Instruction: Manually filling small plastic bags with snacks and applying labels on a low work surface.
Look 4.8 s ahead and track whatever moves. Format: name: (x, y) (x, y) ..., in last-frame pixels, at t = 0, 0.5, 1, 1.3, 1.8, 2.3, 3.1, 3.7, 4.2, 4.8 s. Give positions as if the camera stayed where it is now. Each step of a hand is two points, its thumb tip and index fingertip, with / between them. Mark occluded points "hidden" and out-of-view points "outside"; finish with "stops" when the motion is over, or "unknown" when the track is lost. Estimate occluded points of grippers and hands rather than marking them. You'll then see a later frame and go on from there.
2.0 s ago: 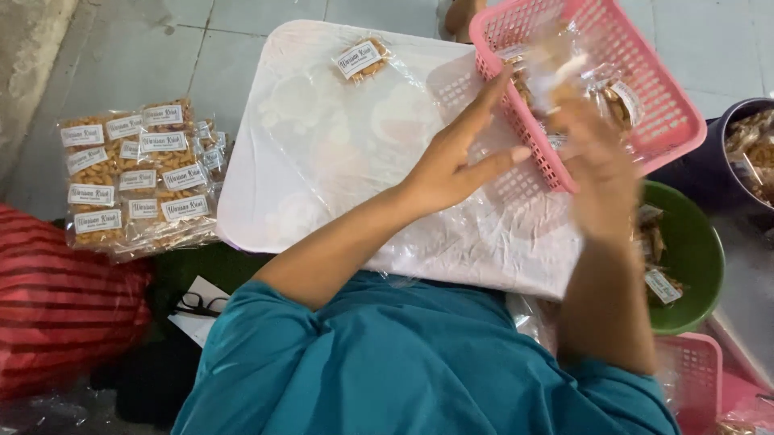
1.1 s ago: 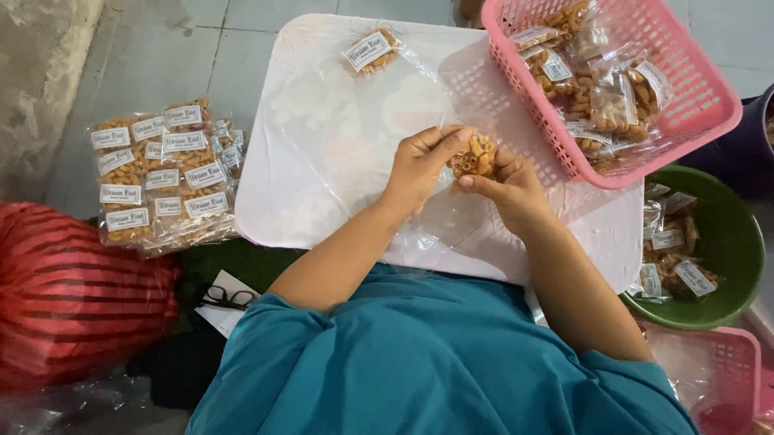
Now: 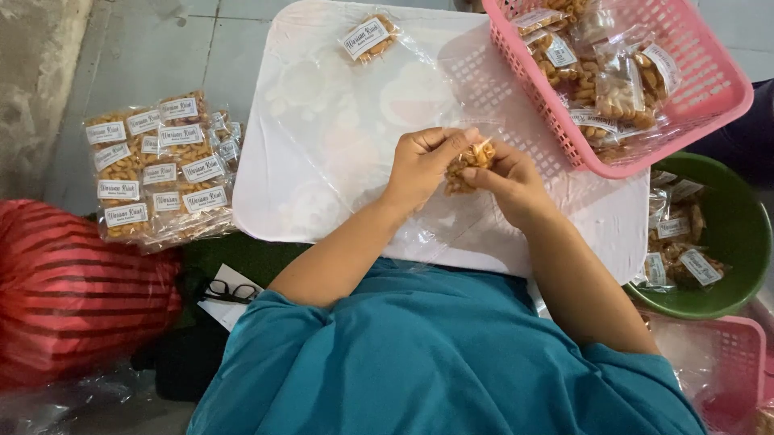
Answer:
small labeled snack packet: (469, 162) (467, 164) (464, 165) (467, 175) (473, 162) (476, 167) (473, 165) (467, 179) (463, 173) (468, 178)
left hand: (477, 131)/(475, 140) (470, 132)/(470, 141) (474, 139)/(472, 149) (466, 137)/(472, 142) (494, 193)/(484, 167) (487, 196)/(481, 171) (476, 195)/(471, 171) (466, 155)/(461, 139) (459, 151)/(455, 141) (454, 150)/(454, 143)
right hand: (462, 174)/(469, 155) (466, 165)/(469, 165) (476, 158)/(480, 144) (489, 147)/(488, 147) (487, 151)/(487, 145) (496, 150)/(490, 155) (495, 142)/(495, 160) (482, 153)/(476, 144) (483, 148)/(480, 141) (486, 148)/(482, 137)

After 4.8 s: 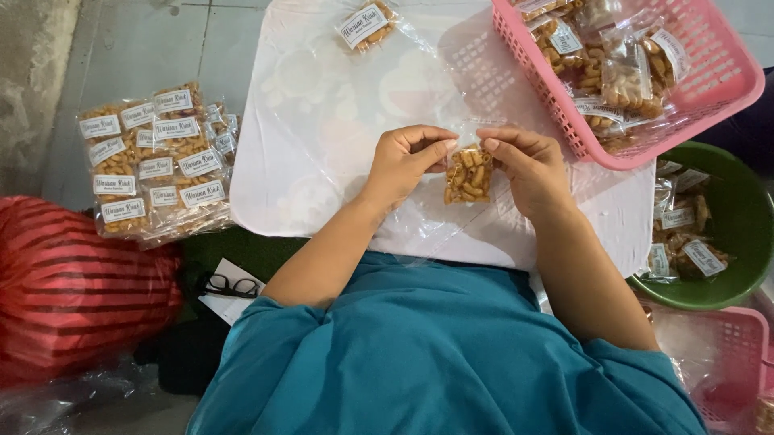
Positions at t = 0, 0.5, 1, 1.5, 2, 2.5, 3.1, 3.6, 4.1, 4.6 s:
small labeled snack packet: (468, 173) (466, 179) (461, 182) (456, 176) (492, 124) (491, 135) (473, 170) (476, 140) (463, 154) (465, 155)
left hand: (454, 144)/(454, 137) (448, 148)/(451, 137) (440, 149)/(452, 144) (454, 162)/(455, 146) (468, 152)/(471, 146) (460, 148)/(463, 133) (459, 170)/(463, 136) (449, 141)/(453, 136) (459, 153)/(454, 125) (461, 153)/(458, 128)
right hand: (487, 142)/(483, 131) (488, 152)/(484, 137) (490, 161)/(478, 155) (475, 165)/(489, 143) (471, 153)/(475, 165) (500, 152)/(519, 116) (463, 200)/(473, 136) (478, 161)/(508, 120) (476, 170)/(499, 118) (474, 166)/(495, 122)

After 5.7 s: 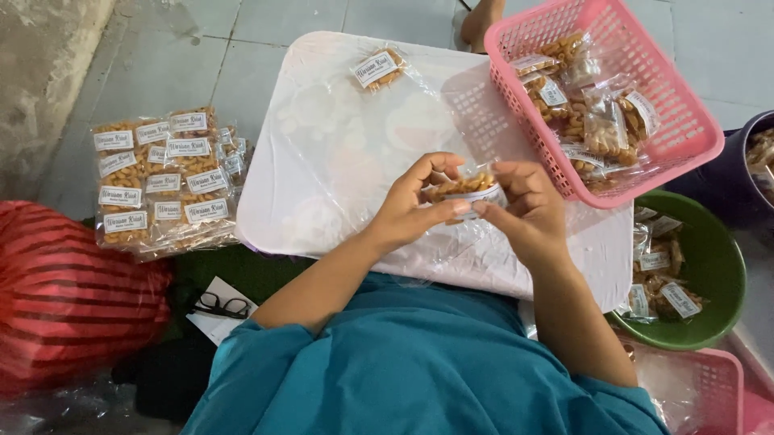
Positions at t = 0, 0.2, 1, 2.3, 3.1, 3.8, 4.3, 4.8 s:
small labeled snack packet: (466, 193) (468, 201) (462, 207) (504, 221) (413, 166) (353, 130) (342, 112) (356, 113)
large clear plastic bag: (381, 167) (381, 167) (381, 167) (386, 158) (381, 157) (384, 151) (383, 150) (389, 154)
left hand: (467, 208)/(459, 161) (472, 205)/(467, 177) (469, 202)/(460, 187) (460, 236)/(458, 198) (451, 197)/(461, 174) (462, 192)/(471, 164) (462, 196)/(471, 161) (375, 146)/(357, 115)
right hand: (459, 207)/(489, 163) (464, 216)/(488, 169) (471, 216)/(491, 172) (523, 222)/(518, 224) (444, 212)/(440, 208) (375, 170)/(364, 137) (361, 167)/(354, 130) (388, 166)/(384, 139)

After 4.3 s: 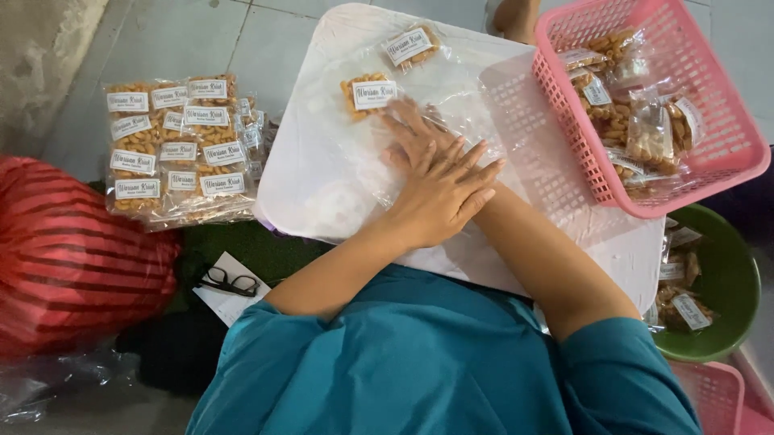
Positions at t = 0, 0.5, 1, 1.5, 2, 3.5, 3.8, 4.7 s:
small labeled snack packet: (369, 95) (384, 99) (497, 216) (502, 200) (501, 184) (484, 202) (483, 201) (487, 209)
left hand: (492, 196)/(504, 161) (402, 135)/(385, 100) (438, 151)/(423, 114) (502, 211)/(508, 198) (507, 220)/(503, 158) (491, 182)/(496, 170) (491, 181)/(494, 170) (486, 172)/(489, 175)
right hand: (382, 155)/(380, 116) (412, 157)/(410, 128) (534, 240)/(535, 222) (534, 196)/(579, 123) (514, 191)/(539, 145) (509, 183)/(510, 169) (500, 191)/(512, 165) (515, 183)/(510, 177)

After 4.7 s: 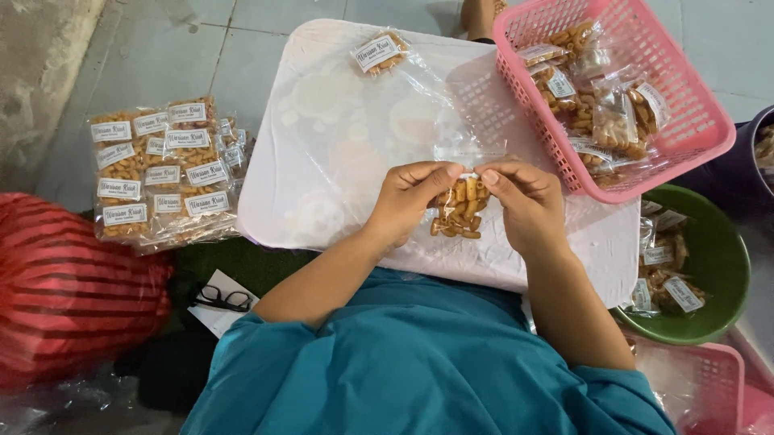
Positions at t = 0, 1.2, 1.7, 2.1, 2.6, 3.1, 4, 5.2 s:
small labeled snack packet: (460, 203) (468, 209) (463, 216) (462, 218) (460, 219) (454, 223) (493, 175) (474, 181)
left hand: (455, 167)/(459, 169) (464, 189)/(470, 180) (454, 186)/(462, 184) (452, 182)/(459, 181) (446, 181)/(454, 180) (446, 188)/(460, 179) (448, 180)/(454, 178) (460, 187)/(452, 180)
right hand: (483, 175)/(479, 170) (484, 181)/(477, 150) (488, 175)/(468, 163) (485, 177)/(472, 159) (478, 184)/(467, 171) (475, 200)/(459, 196) (495, 185)/(504, 171) (492, 182)/(495, 153)

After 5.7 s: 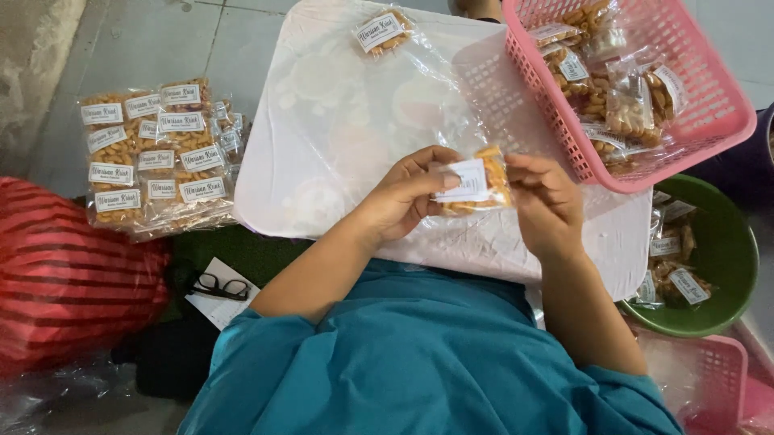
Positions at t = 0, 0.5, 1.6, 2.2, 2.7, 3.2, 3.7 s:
small labeled snack packet: (473, 182) (473, 235) (486, 222) (452, 177) (454, 159) (454, 166) (450, 173)
left hand: (456, 179)/(461, 160) (467, 211)/(487, 150) (451, 204)/(457, 172) (447, 169)/(462, 148) (443, 159)/(457, 140) (445, 171)/(450, 155) (445, 168)/(452, 149)
right hand: (518, 197)/(529, 171) (482, 221)/(480, 213) (505, 217)/(505, 223) (451, 183)/(451, 191) (454, 159)/(472, 167) (473, 176)/(480, 176) (469, 164)/(465, 164)

